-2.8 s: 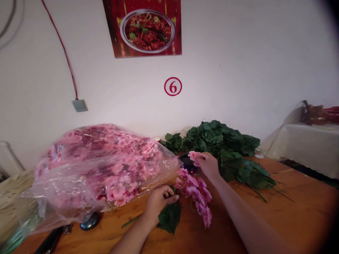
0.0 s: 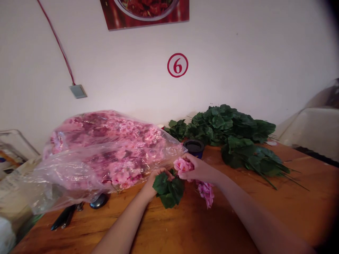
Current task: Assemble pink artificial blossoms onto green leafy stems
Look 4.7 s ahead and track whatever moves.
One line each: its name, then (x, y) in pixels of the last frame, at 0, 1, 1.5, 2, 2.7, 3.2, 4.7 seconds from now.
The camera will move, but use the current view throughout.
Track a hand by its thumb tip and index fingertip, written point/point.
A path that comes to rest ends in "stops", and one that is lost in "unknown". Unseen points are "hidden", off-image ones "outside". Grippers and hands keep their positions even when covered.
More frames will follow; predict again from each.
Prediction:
leafy stem with pink blossoms: (179, 189) (181, 192) (181, 192) (181, 192) (181, 192) (180, 188) (185, 177)
pink blossom cluster: (183, 167) (181, 172) (180, 171) (180, 171) (179, 172) (181, 166) (188, 154)
left hand: (172, 177)/(171, 178) (175, 182)/(175, 181) (175, 182)/(175, 181) (176, 183)/(174, 183) (175, 184)/(173, 183) (170, 174)/(170, 172) (166, 178)/(170, 168)
right hand: (182, 176)/(179, 164) (184, 176)/(179, 173) (184, 175)/(180, 173) (182, 177)/(179, 173) (182, 179)/(178, 175) (178, 171)/(178, 164) (188, 161)/(187, 153)

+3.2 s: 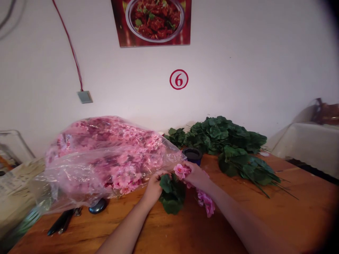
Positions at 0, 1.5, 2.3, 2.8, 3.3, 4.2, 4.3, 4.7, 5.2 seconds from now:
leafy stem with pink blossoms: (180, 193) (185, 182) (170, 151) (169, 155) (155, 147) hidden hidden hidden hidden
pink blossom cluster: (182, 171) (188, 160) hidden hidden hidden hidden hidden hidden hidden
green leafy stem: hidden hidden hidden hidden hidden (243, 163) (243, 163) (226, 159) (234, 145)
left hand: (171, 179)/(171, 177) (167, 183)/(171, 173) (165, 170)/(164, 174) (167, 176)/(164, 186) (164, 169)/(166, 169) (164, 168)/(168, 170) (164, 169)/(169, 170) stops
right hand: (178, 176)/(178, 170) (188, 166)/(187, 159) (198, 189)/(194, 191) (168, 202)/(165, 200) (173, 182)/(171, 193) (219, 146)/(220, 146) (225, 151)/(228, 148) (227, 162)/(228, 159) (238, 147)/(236, 144)

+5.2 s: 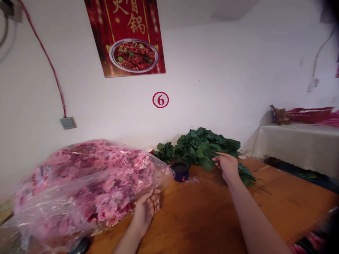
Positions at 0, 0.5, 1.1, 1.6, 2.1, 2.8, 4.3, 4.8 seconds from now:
green leafy stem: (209, 157) (172, 169) (161, 182) (169, 208) (169, 223) (164, 233) (165, 235) (165, 235)
left hand: (154, 191)/(159, 192) (169, 212)/(169, 190) (165, 200)/(165, 196) (160, 214)/(161, 213) (152, 192)/(152, 196) (148, 197)/(148, 196) (138, 192)/(141, 196) (117, 200)/(123, 200)
right hand: (216, 157)/(215, 154) (180, 175)/(181, 177) (183, 175)/(182, 176) (186, 168)/(185, 171) (177, 221)/(171, 206) (170, 225)/(171, 224) (174, 225)/(173, 226) (174, 224)/(172, 225)

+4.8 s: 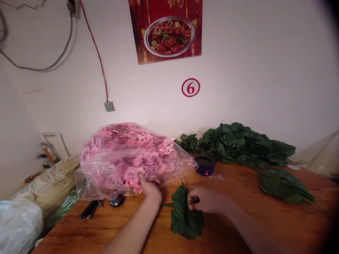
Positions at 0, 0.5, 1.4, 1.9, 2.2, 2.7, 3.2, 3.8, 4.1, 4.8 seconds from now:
green leafy stem: (185, 214) (185, 214) (188, 215) (188, 215) (194, 213) (187, 206) (186, 204) (189, 202) stops
pink blossom cluster: hidden (159, 177) (180, 176) (206, 157) (204, 159) (199, 161) (191, 168) (178, 172) (178, 178) (187, 185)
left hand: (144, 173)/(149, 175) (161, 173)/(161, 179) (181, 191)/(181, 190) (183, 185)/(177, 199) (200, 221)/(204, 217) (191, 198)/(192, 196) (189, 190)/(186, 186) (179, 180)/(182, 184) (178, 184)/(184, 185) (192, 195)/(192, 194)
right hand: (193, 208)/(191, 208) (193, 209)/(192, 209) (185, 186)/(184, 184) (210, 164)/(207, 162) (211, 162)/(209, 163) (207, 164)/(210, 170) (199, 175)/(196, 175) (192, 184)/(196, 162) (187, 198)/(190, 164) (187, 189)/(182, 179)

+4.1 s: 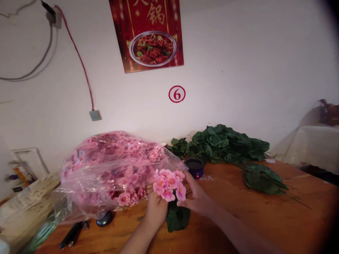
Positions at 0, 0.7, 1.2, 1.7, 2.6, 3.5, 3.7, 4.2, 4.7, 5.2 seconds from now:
green leafy stem: (177, 214) (177, 214) (177, 214) (177, 214) (177, 214) (177, 214) (177, 214) (177, 214) (170, 204) (171, 207)
pink blossom cluster: (169, 185) (178, 192) (175, 196) (168, 187) (174, 192) (174, 196) (176, 193) (202, 161) (202, 161) (198, 160)
left hand: (169, 192)/(175, 192) (183, 201)/(184, 200) (182, 201)/(184, 203) unknown
right hand: (178, 205)/(179, 170) (178, 195)/(173, 186) (174, 202)/(170, 191) (180, 187)/(175, 176) (178, 196)/(174, 180) (181, 195)/(177, 202) (183, 188)/(181, 193) (206, 161)/(205, 163) (206, 161)/(204, 163) (203, 161)/(200, 163)

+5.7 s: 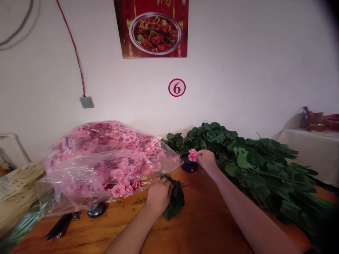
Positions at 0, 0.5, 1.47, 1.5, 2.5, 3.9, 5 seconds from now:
pink blossom cluster: (193, 155) (198, 156) (184, 171) (184, 171) (184, 170) (184, 171) (185, 178)
right hand: (197, 155)/(196, 159) (200, 155)/(198, 157) (186, 170)/(185, 172) (186, 171)/(184, 172) (187, 171)/(185, 172) (185, 172)/(185, 172) (181, 182)/(180, 180)

